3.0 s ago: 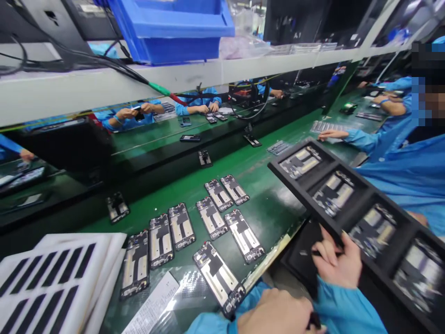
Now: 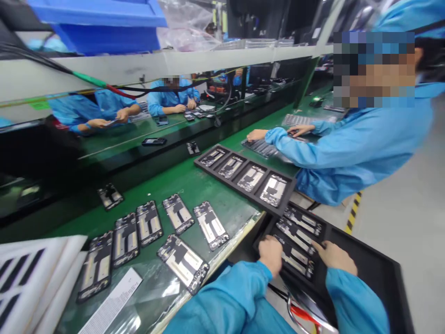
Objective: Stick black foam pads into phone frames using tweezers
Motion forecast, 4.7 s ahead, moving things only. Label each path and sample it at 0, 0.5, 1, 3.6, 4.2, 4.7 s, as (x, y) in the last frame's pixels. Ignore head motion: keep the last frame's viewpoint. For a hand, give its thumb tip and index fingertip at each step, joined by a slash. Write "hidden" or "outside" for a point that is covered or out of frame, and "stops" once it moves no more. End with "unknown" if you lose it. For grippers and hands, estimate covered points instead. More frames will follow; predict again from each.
phone frame: (178, 212) (178, 212) (180, 217) (358, 250) stops
phone frame: (110, 196) (110, 196) (110, 189) (357, 268) (353, 264) (353, 264)
phone frame: (211, 225) (211, 225) (211, 225) (218, 222) (219, 232) hidden
right hand: (312, 241)/(315, 248) (191, 202)/(200, 205) (170, 212)/(179, 206) (375, 271)/(379, 277) (222, 248)/(226, 257) unknown

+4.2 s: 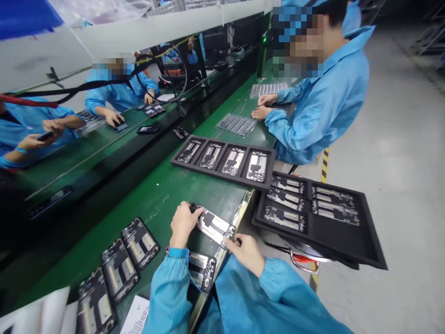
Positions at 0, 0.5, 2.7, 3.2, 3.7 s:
black two-compartment tray: (313, 213) (313, 213) (305, 202) (217, 173) (215, 170)
phone frame: (285, 199) (285, 199) (300, 210) (190, 165) (193, 165)
phone frame: (284, 218) (284, 218) (297, 249) (186, 178) (188, 180)
phone frame: (334, 197) (334, 197) hidden (235, 153) (236, 152)
phone frame: (337, 213) (337, 213) hidden (239, 163) (236, 166)
phone frame: (215, 227) hidden hidden (241, 180) (237, 184)
phone frame: (286, 185) (286, 185) (292, 174) (194, 152) (197, 151)
left hand: (202, 209)/(193, 211) (226, 215)/(225, 224) (260, 223)/(264, 212) (148, 170)/(155, 170) (127, 230)/(122, 228)

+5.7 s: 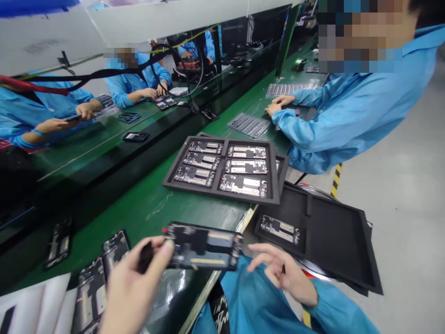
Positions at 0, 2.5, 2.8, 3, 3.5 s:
phone frame: (204, 247) (278, 231) stops
phone frame: (92, 294) hidden (272, 286) (284, 279) (272, 259)
phone frame: hidden hidden (325, 228) (291, 197) (287, 195)

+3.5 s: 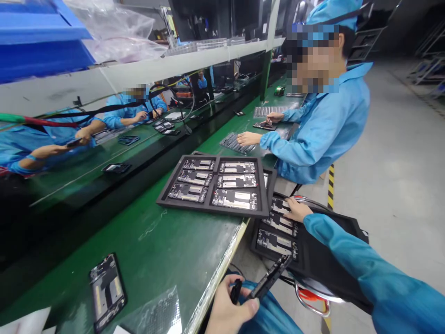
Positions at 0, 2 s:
right hand: (285, 214)/(283, 202) (255, 185)/(263, 191)

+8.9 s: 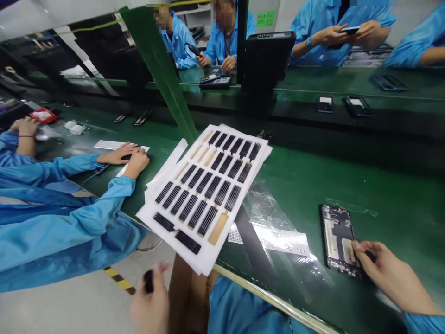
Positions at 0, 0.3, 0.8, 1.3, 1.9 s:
white sheet of small black foam pads: (271, 239) (271, 239) (271, 239) (291, 253) (299, 277)
clear film with black strip: (254, 243) (253, 238) (251, 240) (261, 251) (266, 260)
left hand: (169, 268)/(170, 276) (258, 269)/(249, 249) (258, 276)/(262, 247) (246, 222)/(246, 208) (254, 231)/(250, 209)
right hand: (355, 242)/(362, 250) (349, 237)/(360, 250) (349, 237)/(361, 251) (264, 260)/(261, 232) (288, 285)/(282, 252)

